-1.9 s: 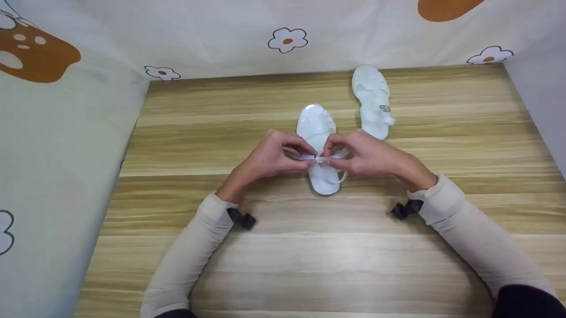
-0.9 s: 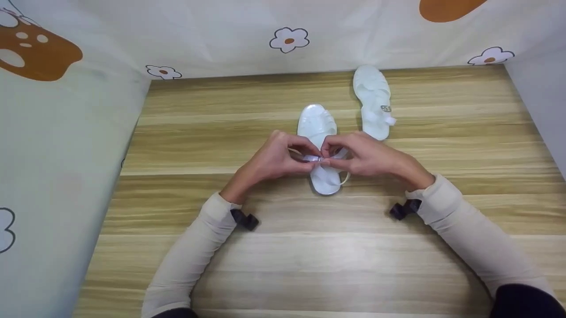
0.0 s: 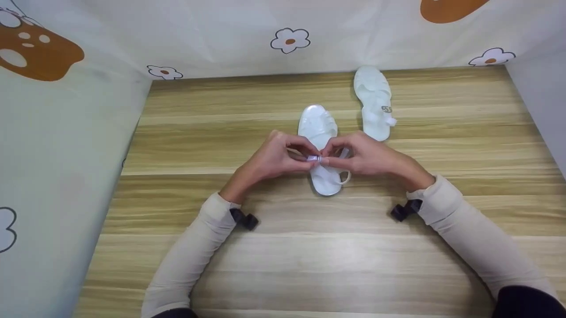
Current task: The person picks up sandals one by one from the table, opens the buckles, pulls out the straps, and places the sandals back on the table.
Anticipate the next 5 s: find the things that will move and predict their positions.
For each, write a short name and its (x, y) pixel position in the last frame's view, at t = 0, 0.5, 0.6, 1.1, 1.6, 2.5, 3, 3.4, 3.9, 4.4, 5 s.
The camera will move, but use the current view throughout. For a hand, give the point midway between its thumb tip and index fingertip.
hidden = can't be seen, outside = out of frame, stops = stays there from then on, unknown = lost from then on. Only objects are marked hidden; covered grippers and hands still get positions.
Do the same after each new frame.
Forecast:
white sandal with buckle: (320, 149) (321, 149) (321, 149) (322, 149) (322, 149) (322, 149) (321, 149) (321, 149) (321, 147) (324, 126) (323, 106)
left hand: (314, 163) (313, 162) (313, 162) (313, 161) (313, 161) (308, 157) (295, 154) (299, 156) (300, 152) (308, 138) (312, 113)
right hand: (320, 166) (323, 166) (324, 166) (330, 163) (331, 162) (326, 143) (334, 144) (330, 152) (328, 151) (327, 134) (322, 111)

